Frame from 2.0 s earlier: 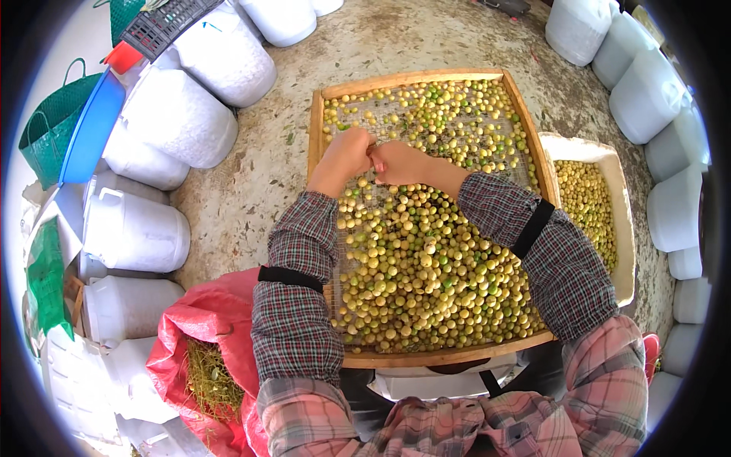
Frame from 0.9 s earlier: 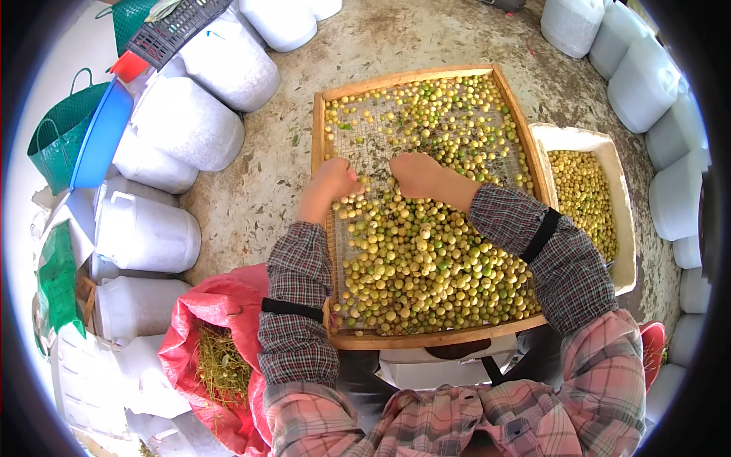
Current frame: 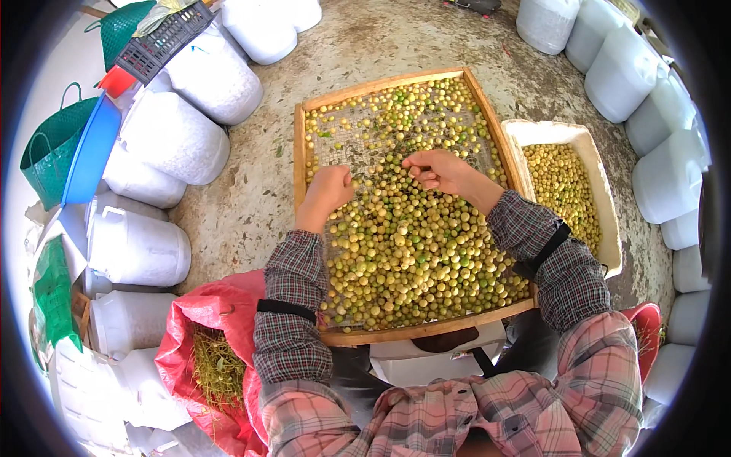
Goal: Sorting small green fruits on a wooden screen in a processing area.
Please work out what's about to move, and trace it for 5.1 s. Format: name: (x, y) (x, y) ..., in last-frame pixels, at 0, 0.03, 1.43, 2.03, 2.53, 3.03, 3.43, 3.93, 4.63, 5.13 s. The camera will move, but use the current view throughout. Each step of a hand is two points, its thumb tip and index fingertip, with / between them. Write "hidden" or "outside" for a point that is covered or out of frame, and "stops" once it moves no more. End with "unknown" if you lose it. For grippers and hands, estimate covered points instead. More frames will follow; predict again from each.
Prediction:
left hand: (346, 190)/(340, 187) (346, 190)/(341, 187) (450, 271)/(446, 263) (421, 203)/(422, 198) (441, 202)/(435, 198) (430, 240)/(433, 233) (423, 229)/(423, 226) (435, 251)/(431, 249) (414, 259)/(411, 253) (452, 266)/(440, 262)
right hand: (413, 162)/(403, 166) (414, 161)/(403, 165) (456, 262)/(441, 260) (470, 185)/(467, 191) (449, 199)/(452, 201) (456, 228)/(453, 227) (454, 220)/(451, 223) (474, 230)/(476, 248) (453, 271)/(448, 263) (455, 246)/(447, 260)

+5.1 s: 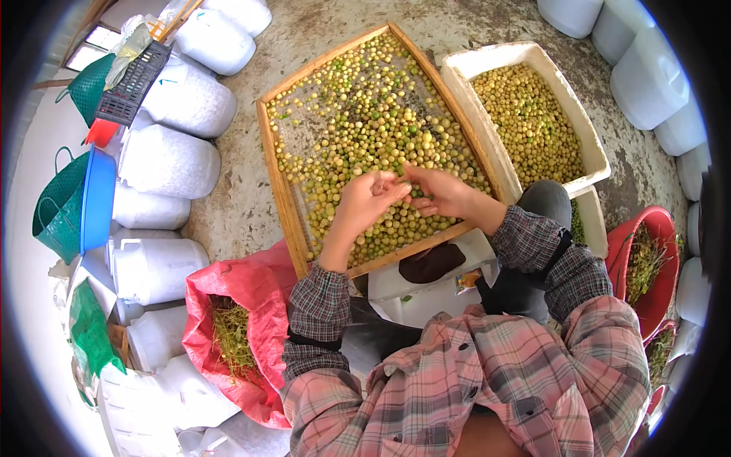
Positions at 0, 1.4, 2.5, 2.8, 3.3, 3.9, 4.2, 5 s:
handful of small green fruits: hidden (402, 161) (407, 170) (402, 172) (399, 176) (399, 177) (399, 177) (409, 170)
left hand: (403, 190)/(396, 191) (301, 183)/(302, 174) (345, 171)/(344, 172) (346, 174)/(339, 178) (336, 159)/(334, 153) (346, 166)/(340, 165) (371, 159)/(370, 160) (210, 340)/(196, 339)
right hand: (403, 173)/(401, 187) (384, 147)/(384, 157) (386, 157)/(387, 169) (383, 158)/(384, 171) (384, 165)/(383, 176) (384, 165)/(383, 178) (385, 157)/(376, 168) (384, 155)/(388, 166)

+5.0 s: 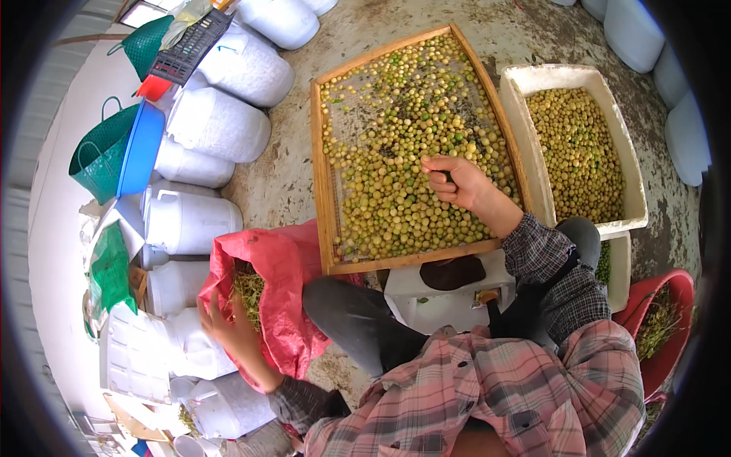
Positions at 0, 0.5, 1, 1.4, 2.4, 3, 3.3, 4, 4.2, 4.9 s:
handful of small green fruits: (448, 177) (479, 155) (469, 157) (463, 164) (460, 144) (450, 151) (455, 161) (463, 165) stops
small green leafy sprig: (337, 101) (337, 101) (337, 101) (337, 101) (337, 101) (337, 101) (341, 98) (351, 92) (362, 89) hidden
left hand: (224, 300)/(210, 296) (372, 158)/(364, 157) (385, 90)/(393, 81) (383, 89)/(383, 87) (426, 142)/(435, 138) (433, 157)/(436, 153) (326, 111)/(331, 98) (343, 96)/(347, 95) (361, 87)/(365, 87) (373, 92)/(374, 89)
right hand: (426, 158)/(428, 169) (462, 137)/(456, 148) (455, 138)/(447, 147) (451, 143)/(443, 153) (442, 144)/(444, 147) (435, 154)/(437, 156) (443, 146)/(437, 147) (449, 149)/(445, 153) stops

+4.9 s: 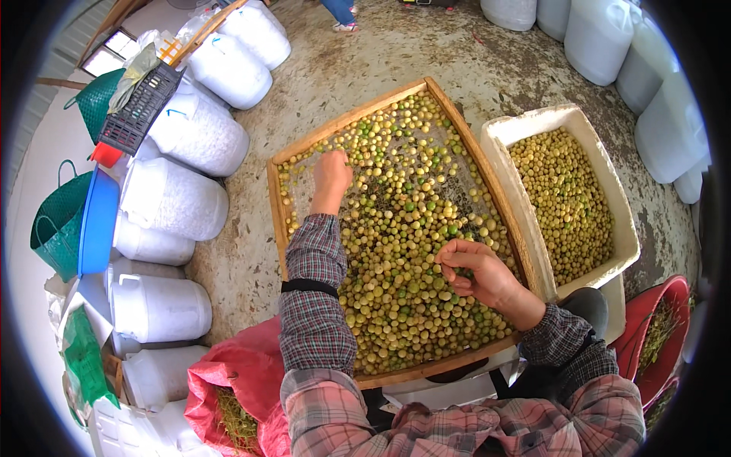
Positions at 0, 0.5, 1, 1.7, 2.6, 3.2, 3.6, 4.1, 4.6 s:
handful of small green fruits: (463, 272) (462, 273) (462, 273) (481, 268) (501, 249) (497, 251) (494, 248) (472, 245) (472, 240)
left hand: (342, 168)/(342, 164) (361, 175)/(355, 173) (362, 174)/(352, 177) (205, 422)/(186, 407) (374, 183)/(369, 169) (396, 185)/(400, 182) (393, 190)/(395, 184) (440, 230)/(439, 223) (419, 181)/(417, 176)
right hand: (446, 255)/(442, 260) (445, 256)/(441, 259) (447, 256)/(443, 261) (464, 241)/(461, 253) (486, 220)/(482, 233) (482, 222)/(478, 234) (481, 223)/(477, 234) (465, 221)/(461, 234) (471, 219)/(460, 231)

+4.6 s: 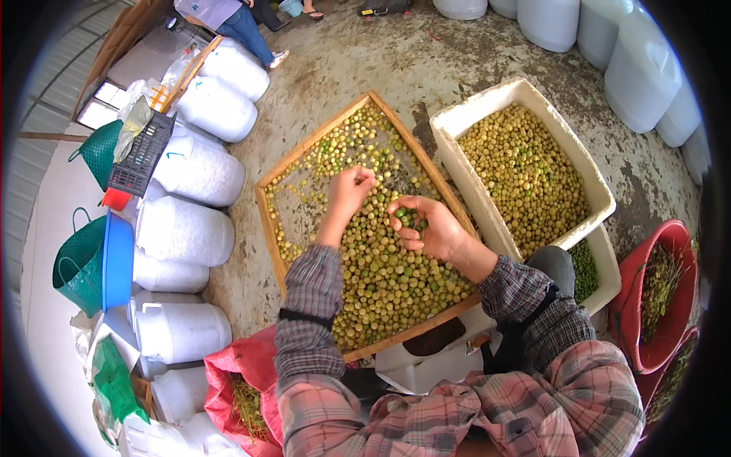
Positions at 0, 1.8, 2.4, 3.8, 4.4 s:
handful of small green fruits: (407, 217) (583, 238) (521, 280) hidden hidden
left hand: (372, 179)/(370, 176) (399, 214)/(396, 216) (413, 262)/(409, 259) (375, 261)/(353, 252) (383, 279)/(376, 266)
right hand: (404, 201)/(394, 211) (583, 206)/(574, 217) (518, 249)/(512, 266) (464, 234)/(464, 230) (256, 414)/(255, 416)

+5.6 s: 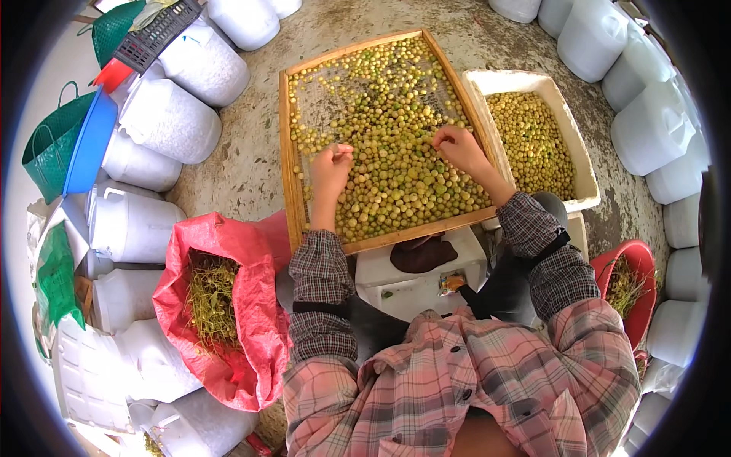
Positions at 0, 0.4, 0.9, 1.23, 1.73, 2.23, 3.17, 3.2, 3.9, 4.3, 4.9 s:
left hand: (347, 154)/(349, 150) (343, 153)/(344, 150) (164, 309)/(151, 311) (341, 155)/(345, 151) (363, 152)/(358, 148) (349, 207)/(352, 202) (318, 131)/(311, 123) (321, 133)/(313, 124) (347, 146)/(350, 154) (298, 123)/(300, 120) (358, 119)/(359, 121)
right hand: (439, 145)/(435, 146) (388, 154)/(381, 146) (388, 149)/(391, 152) (391, 143)/(393, 151) (383, 142)/(375, 157) (388, 195)/(390, 191) (494, 117)/(491, 103) (471, 114)/(467, 101) (401, 174)/(394, 164) (383, 124)/(376, 122) (389, 130)/(380, 129)

